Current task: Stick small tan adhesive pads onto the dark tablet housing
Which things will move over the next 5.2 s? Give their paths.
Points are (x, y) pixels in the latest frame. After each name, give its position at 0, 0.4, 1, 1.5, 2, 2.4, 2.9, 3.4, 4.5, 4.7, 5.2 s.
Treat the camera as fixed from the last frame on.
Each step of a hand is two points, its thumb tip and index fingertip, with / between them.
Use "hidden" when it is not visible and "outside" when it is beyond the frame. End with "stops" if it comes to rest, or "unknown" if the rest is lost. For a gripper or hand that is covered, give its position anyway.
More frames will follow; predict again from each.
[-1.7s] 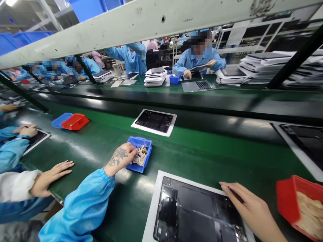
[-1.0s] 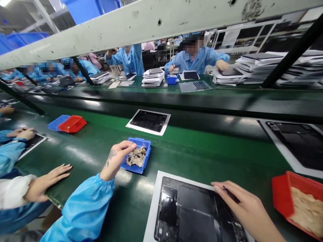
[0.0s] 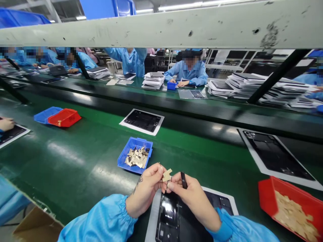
black tweezers: (184, 180) (186, 176) (163, 147) (227, 206) outside outside outside outside outside outside outside
small tan adhesive pad with wire: (167, 176) (168, 195) (169, 211) (205, 204) (298, 230) outside outside (299, 216) outside outside (321, 237)
small tan adhesive pad: (168, 172) (166, 169) (152, 145) hidden hidden hidden hidden hidden hidden hidden hidden
left hand: (164, 167)/(166, 177) (169, 181)/(167, 192) (171, 197)/(169, 207) (206, 202)/(201, 197) (303, 226)/(290, 221) outside outside/(322, 241) (302, 212)/(298, 217) outside outside outside/(322, 239)
right hand: (167, 183)/(172, 187) (172, 172)/(171, 177) (157, 146)/(155, 148) (208, 202)/(208, 209) (307, 233)/outside outside outside outside outside/(318, 239) outside outside

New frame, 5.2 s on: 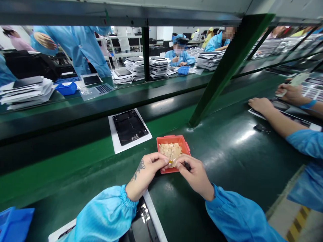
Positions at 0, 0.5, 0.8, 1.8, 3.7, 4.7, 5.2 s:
black tweezers: (187, 166) (186, 168) (187, 167) (189, 168) hidden (88, 191) (84, 195)
small tan adhesive pad with wire: (171, 162) (170, 162) (170, 165) (120, 196) hidden (71, 212) (67, 222)
left hand: (168, 160)/(170, 164) (169, 161)/(171, 166) (169, 163)/(170, 168) (117, 192)/(121, 171) outside/(80, 232) (52, 241)/(63, 225) outside/(72, 230)
right hand: (178, 163)/(178, 169) (173, 164)/(171, 164) (173, 165)/(171, 170) (180, 157)/(174, 161) unknown

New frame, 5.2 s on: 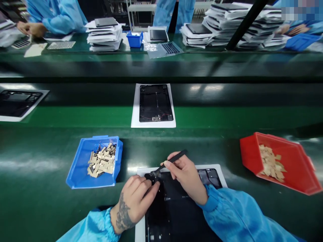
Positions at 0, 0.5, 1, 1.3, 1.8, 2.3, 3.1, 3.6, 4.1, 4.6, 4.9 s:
black tweezers: (171, 161) (171, 163) (175, 164) (175, 164) (174, 164) (174, 164) (179, 164) (176, 167) (178, 163) stops
left hand: (150, 187)/(159, 183) (152, 189)/(158, 184) (153, 192)/(160, 185) (152, 190)/(158, 184) (152, 190)/(157, 184) (153, 189)/(157, 183) (155, 187)/(156, 175) (155, 187)/(156, 175) (154, 187)/(157, 176) (154, 188)/(158, 176) (155, 189)/(161, 175)
right hand: (165, 160)/(169, 160) (164, 165)/(166, 165) (166, 166)/(168, 166) (166, 166)/(169, 166) (166, 166)/(168, 167) (165, 167)/(168, 168) (169, 165)/(172, 166) (167, 169)/(170, 168) (169, 164)/(173, 165) stops

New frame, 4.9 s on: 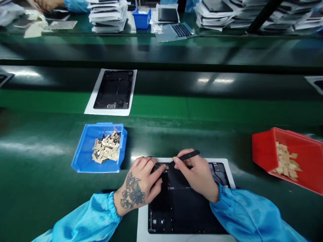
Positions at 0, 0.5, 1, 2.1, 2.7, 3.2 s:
black tweezers: (185, 157) (193, 155) (185, 172) (190, 155) (274, 153) outside
dark tablet housing: (189, 196) (189, 196) (189, 196) (189, 196) (189, 196) (200, 184)
white protective sheet: (188, 200) (188, 200) (188, 200) (188, 200) (188, 200) (198, 188)
left hand: (159, 179)/(165, 166) (159, 179)/(169, 166) (159, 179)/(167, 169) (154, 174)/(163, 165) (172, 162)/(172, 155) (187, 146)/(183, 149)
right hand: (175, 157)/(177, 158) (182, 156)/(182, 152) (175, 171)/(172, 172) (180, 156)/(178, 153) (248, 148)/(245, 145) (285, 152)/(279, 149)

